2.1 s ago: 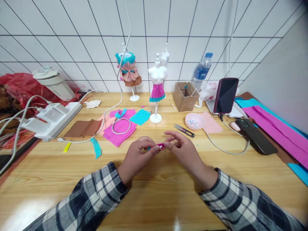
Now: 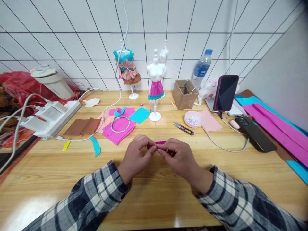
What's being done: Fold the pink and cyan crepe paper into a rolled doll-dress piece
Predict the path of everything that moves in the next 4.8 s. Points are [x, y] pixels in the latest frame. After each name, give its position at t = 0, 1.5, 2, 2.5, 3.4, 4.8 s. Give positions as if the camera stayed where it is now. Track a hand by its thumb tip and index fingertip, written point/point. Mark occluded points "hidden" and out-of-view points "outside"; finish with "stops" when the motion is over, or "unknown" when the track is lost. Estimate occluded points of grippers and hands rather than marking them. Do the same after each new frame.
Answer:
left hand: [157, 146]/[154, 152] [158, 151]/[161, 153] [155, 147]/[158, 147] [155, 146]/[159, 145] [155, 146]/[158, 146] [156, 145]/[159, 141]
right hand: [160, 151]/[155, 149] [167, 136]/[170, 138] [192, 82]/[189, 80] [194, 86]/[190, 81] [158, 145]/[158, 145] [162, 141]/[156, 140]

